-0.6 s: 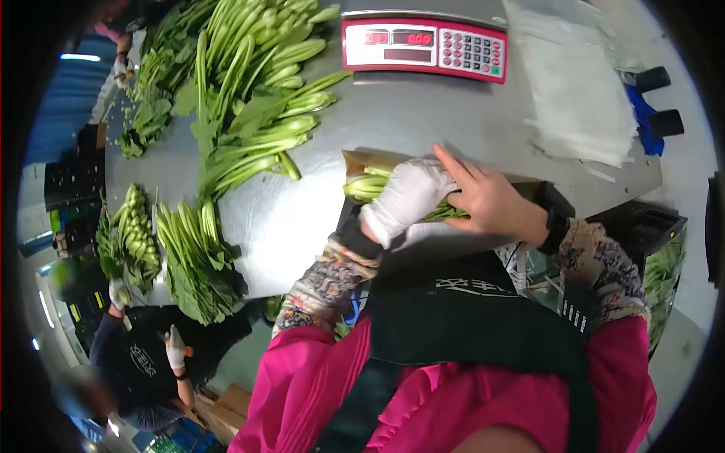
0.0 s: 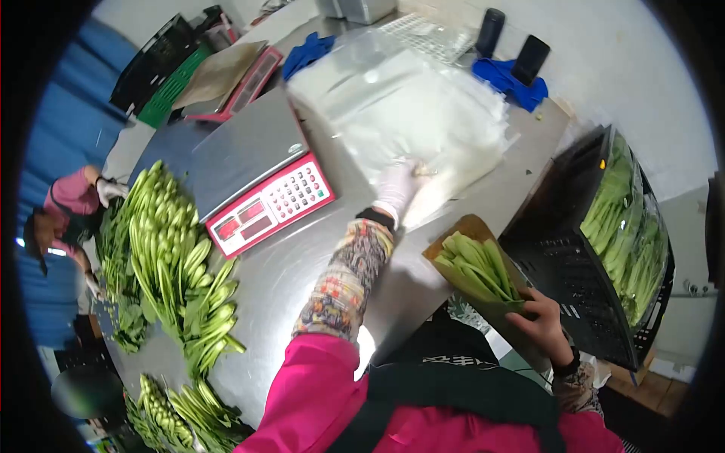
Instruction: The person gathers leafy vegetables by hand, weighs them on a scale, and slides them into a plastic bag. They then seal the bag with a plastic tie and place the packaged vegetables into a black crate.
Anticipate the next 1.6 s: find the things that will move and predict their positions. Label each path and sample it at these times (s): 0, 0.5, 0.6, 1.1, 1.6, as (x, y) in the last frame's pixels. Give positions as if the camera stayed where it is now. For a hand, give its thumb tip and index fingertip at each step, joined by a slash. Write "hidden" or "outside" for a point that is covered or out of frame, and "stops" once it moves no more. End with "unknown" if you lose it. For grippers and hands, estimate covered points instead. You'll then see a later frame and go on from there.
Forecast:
bunch of leafy greens: (478, 270) (487, 224) (483, 220) (493, 231) (413, 268)
brown wrapping sheet: (496, 308) (497, 266) (496, 258) (503, 270) (439, 310)
clear plastic bag: (417, 122) (440, 125) (434, 127) (442, 197) (364, 222)
left hand: (425, 169)/(418, 158) (427, 169)/(421, 166) (424, 178)/(420, 176) (478, 232)/(472, 230) (416, 300)/(401, 283)
right hand: (509, 317)/(523, 313) (514, 274)/(520, 269) (514, 268)/(521, 264) (511, 272)/(515, 262) (457, 314)/(464, 306)

